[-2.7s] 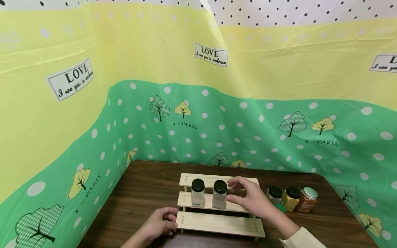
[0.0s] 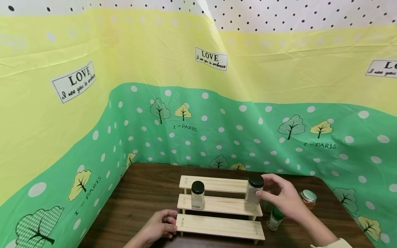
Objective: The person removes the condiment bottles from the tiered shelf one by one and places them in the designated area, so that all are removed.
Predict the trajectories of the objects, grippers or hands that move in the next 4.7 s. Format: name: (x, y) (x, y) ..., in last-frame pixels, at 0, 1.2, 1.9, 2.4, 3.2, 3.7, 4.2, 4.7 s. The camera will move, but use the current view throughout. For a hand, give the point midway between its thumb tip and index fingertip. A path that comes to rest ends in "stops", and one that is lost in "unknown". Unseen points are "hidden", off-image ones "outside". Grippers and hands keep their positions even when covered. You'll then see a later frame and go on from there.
black-lidded glass jar of grayish seasoning: (254, 190) (298, 205) (294, 217) stops
right hand: (265, 185) (314, 198) (308, 213) unknown

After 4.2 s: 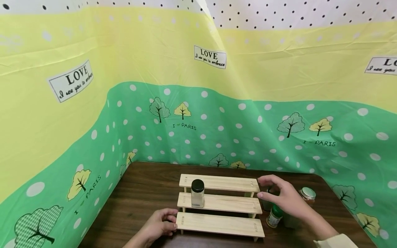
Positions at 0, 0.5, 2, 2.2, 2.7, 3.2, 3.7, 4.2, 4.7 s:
black-lidded labeled glass jar of cream-colored seasoning: (197, 194) (197, 194) (198, 194) (198, 194) (198, 194) (207, 192) (226, 189) (254, 185) (279, 187)
right hand: (265, 187) (233, 190) (206, 194) (206, 195) (206, 195) (216, 191) (237, 186) (267, 180) (295, 181)

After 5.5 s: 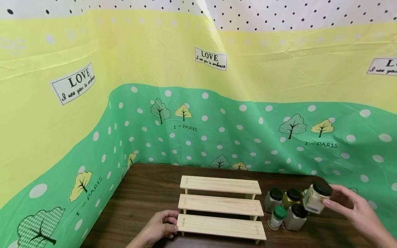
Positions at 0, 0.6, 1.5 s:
black-lidded labeled glass jar of cream-colored seasoning: (317, 197) (319, 210) (314, 221)
right hand: (333, 192) (336, 205) (328, 216)

